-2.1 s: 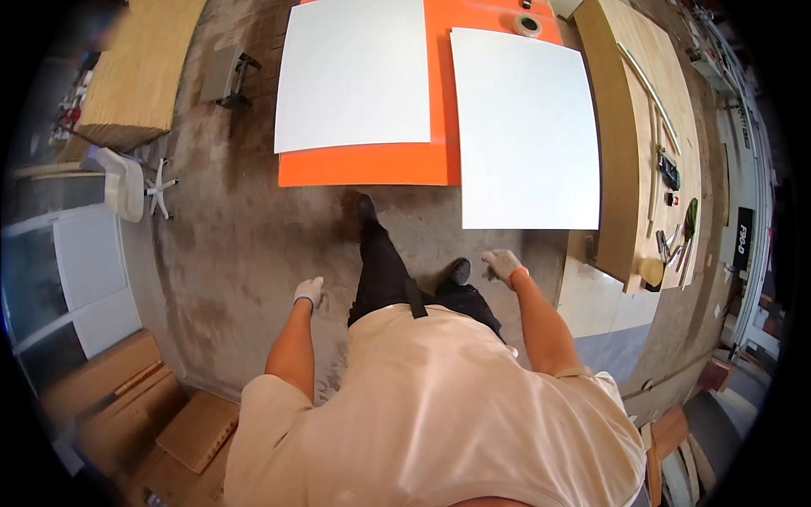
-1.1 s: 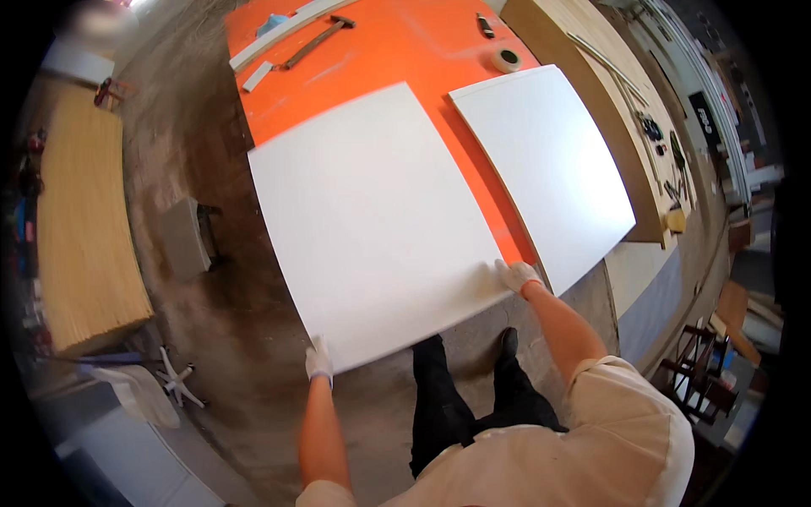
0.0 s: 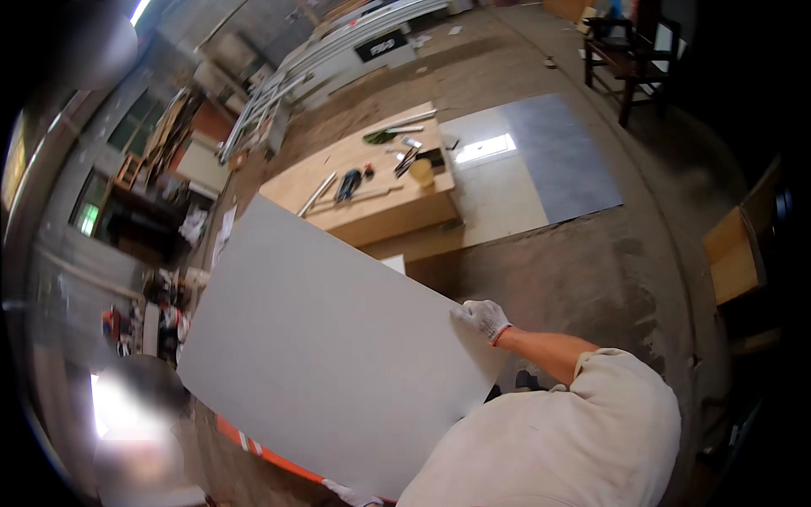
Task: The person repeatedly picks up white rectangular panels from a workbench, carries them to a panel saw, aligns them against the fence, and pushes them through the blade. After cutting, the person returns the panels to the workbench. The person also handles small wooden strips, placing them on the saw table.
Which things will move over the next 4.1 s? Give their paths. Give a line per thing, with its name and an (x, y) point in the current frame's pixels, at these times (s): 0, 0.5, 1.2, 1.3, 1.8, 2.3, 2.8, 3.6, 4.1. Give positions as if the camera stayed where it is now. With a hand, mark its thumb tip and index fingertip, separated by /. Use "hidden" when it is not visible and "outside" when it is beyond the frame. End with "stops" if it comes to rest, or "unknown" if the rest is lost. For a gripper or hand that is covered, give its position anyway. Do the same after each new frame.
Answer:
white rectangular panel: (332, 349) (426, 126) (433, 42) (426, 38) (412, 21) (377, 29) (349, 37) (320, 54) (309, 60)
left hand: (316, 471)/(334, 451) (353, 222)/(369, 220) (385, 93)/(392, 97) (385, 88)/(391, 91) (380, 55)/(379, 63) (369, 56)/(366, 64) (342, 56)/(342, 64) (320, 65)/(326, 70) (300, 70)/(308, 72)
right hand: (452, 309)/(467, 317) (548, 150)/(557, 168) (519, 47)/(526, 61) (507, 40)/(514, 52) (475, 15)/(480, 25) (427, 16)/(432, 19) (389, 20)/(395, 24) (349, 37)/(353, 39) (328, 43)/(334, 44)

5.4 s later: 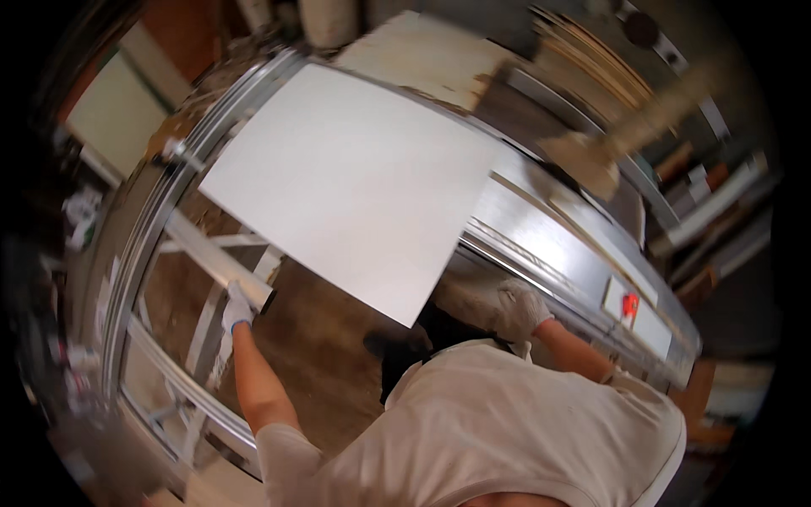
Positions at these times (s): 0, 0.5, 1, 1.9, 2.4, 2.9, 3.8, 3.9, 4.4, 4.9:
aluminium sliding saw table with fence frame: (520, 228) (512, 224) (517, 224) (517, 227) (529, 214) (527, 208) (524, 225) (498, 219) stops
left hand: (233, 282)/(244, 304) (225, 275)/(232, 298) (228, 284)/(233, 304) (244, 295)/(237, 296) (241, 300)/(232, 312) (249, 297)/(237, 304) (288, 298)/(269, 310) (315, 291)/(305, 300) (345, 264)/(360, 266) (329, 237)/(340, 245)
right hand: (502, 300)/(501, 292) (514, 365)/(516, 365) (500, 329)/(501, 323) (510, 286)/(513, 296) (474, 211)/(470, 198) (473, 208)/(469, 198) (475, 195)/(474, 191) (477, 173)/(476, 168) (481, 145)/(481, 136) (468, 133)/(468, 129)

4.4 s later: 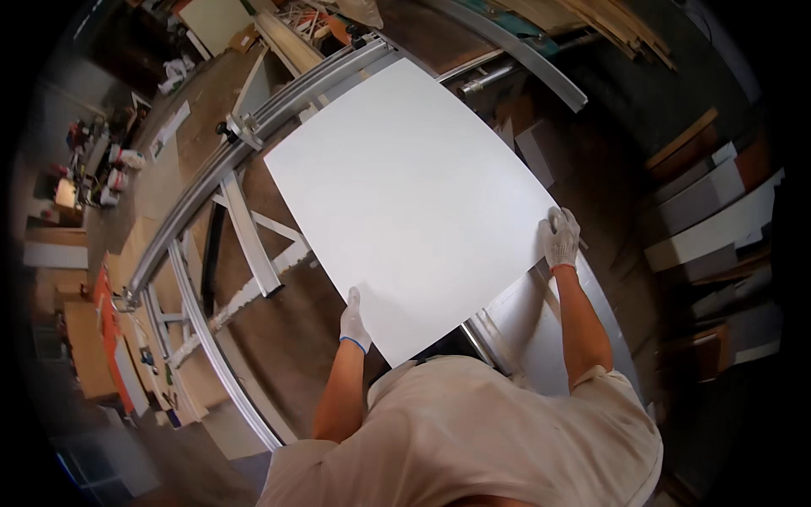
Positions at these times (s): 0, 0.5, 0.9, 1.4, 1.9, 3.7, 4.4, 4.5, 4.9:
white rectangular panel: (408, 203) (403, 184) (401, 182) (405, 184) (402, 183) (395, 188) stops
left hand: (351, 288)/(369, 288) (347, 258)/(361, 261) (341, 255)/(354, 256) (329, 248)/(342, 248) (328, 251)/(341, 247) (284, 217)/(293, 220) (282, 218)/(291, 222) (281, 220)/(289, 224) (278, 222)/(285, 225)
right hand: (547, 222)/(553, 211) (541, 199)/(546, 192) (546, 194)/(554, 184) (553, 189)/(553, 200) (553, 188)/(553, 200) (552, 210)/(548, 219) stops

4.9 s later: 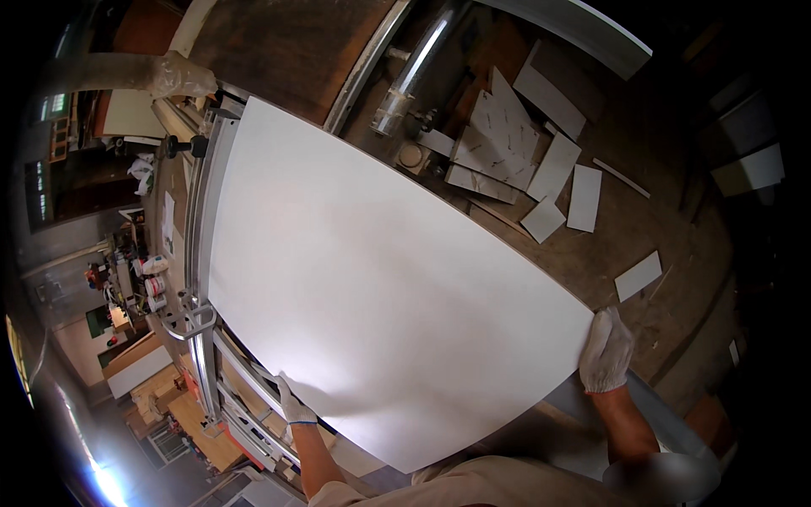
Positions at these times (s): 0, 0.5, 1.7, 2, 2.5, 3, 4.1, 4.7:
white rectangular panel: (375, 286) (374, 288) (338, 373) (340, 370) (339, 365) (353, 354) (373, 350) (371, 356)
aluminium sliding saw table with fence frame: (564, 433) (564, 433) (564, 433) (554, 423) (549, 405) (564, 390) (558, 369) (547, 357)
left hand: (276, 378)/(287, 366) (276, 377)/(287, 365) (300, 370)/(300, 362) (303, 368)/(308, 356) (308, 366)/(301, 350) (306, 357)/(297, 342) (287, 349)/(283, 337) (278, 351)/(285, 349)
right hand: (605, 315)/(597, 328) (604, 315)/(597, 325) (494, 385)/(493, 374) (443, 406)/(440, 400) (437, 408)/(438, 400) (449, 392)/(443, 391) (444, 392)/(446, 372) (440, 391)/(442, 377)

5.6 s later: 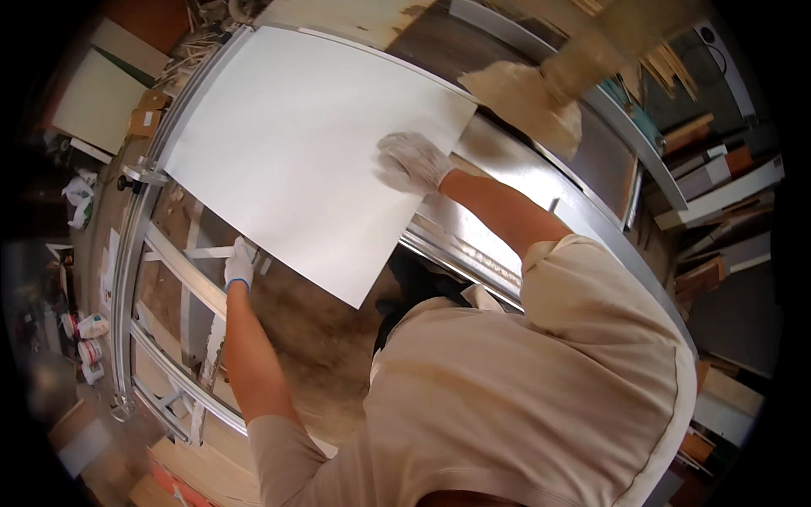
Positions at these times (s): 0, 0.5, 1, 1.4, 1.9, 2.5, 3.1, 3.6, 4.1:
white rectangular panel: (317, 152) (317, 150) (344, 160) (345, 178) (371, 208) (371, 208) (371, 208) (309, 203) (324, 258)
thin white offcut strip: (393, 56) (378, 56) (435, 68) (366, 12) (548, 341) (636, 318) (623, 289) (583, 277) hidden
aluminium sliding saw table with fence frame: (475, 209) (487, 229) stops
left hand: (242, 249)/(237, 242) (292, 272)/(298, 264) (314, 302)/(320, 294) (323, 312)/(330, 303) (245, 344)/(273, 322) (473, 331)/(462, 312) (418, 361)/(415, 354) (323, 293)/(335, 279) (342, 385)/(355, 373)
right hand: (385, 171)/(385, 156) (417, 81)/(421, 73) (448, 86)/(449, 76) (327, 16)/(316, 13) (460, 341)/(464, 338) (620, 302)/(615, 297) (603, 294)/(607, 281) (517, 328)/(512, 317) (454, 149)/(461, 127)

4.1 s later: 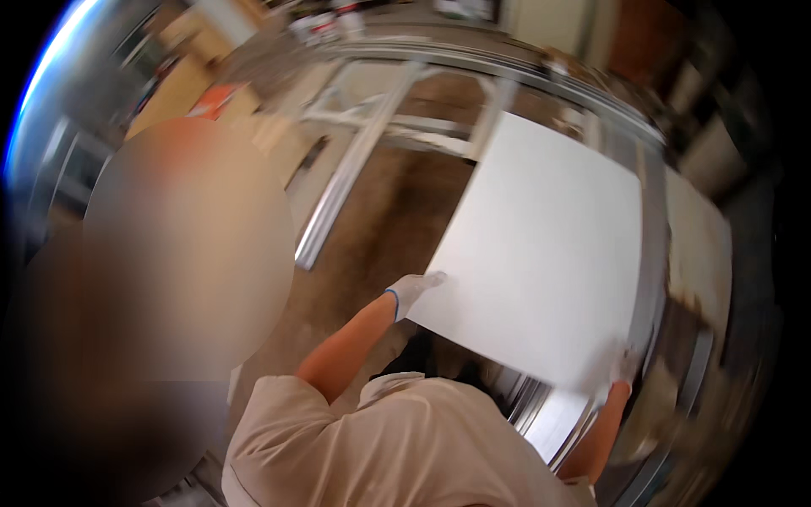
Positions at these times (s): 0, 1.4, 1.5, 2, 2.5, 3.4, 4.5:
white rectangular panel: (542, 251) (177, 308) (165, 318) (143, 351) (133, 347) (128, 290) (142, 238)
left hand: (439, 275)/(444, 285) (183, 384)/(196, 389) (176, 391)/(188, 397) (158, 410)/(170, 411) (129, 395)/(140, 400) (108, 315)/(113, 321) (120, 238)/(121, 245)
right hand: (619, 339)/(631, 342) (226, 247)/(249, 254) (203, 256)/(223, 258) (151, 294)/(164, 290) (147, 308)/(157, 304) (139, 285)/(147, 287) (140, 247)/(144, 256)

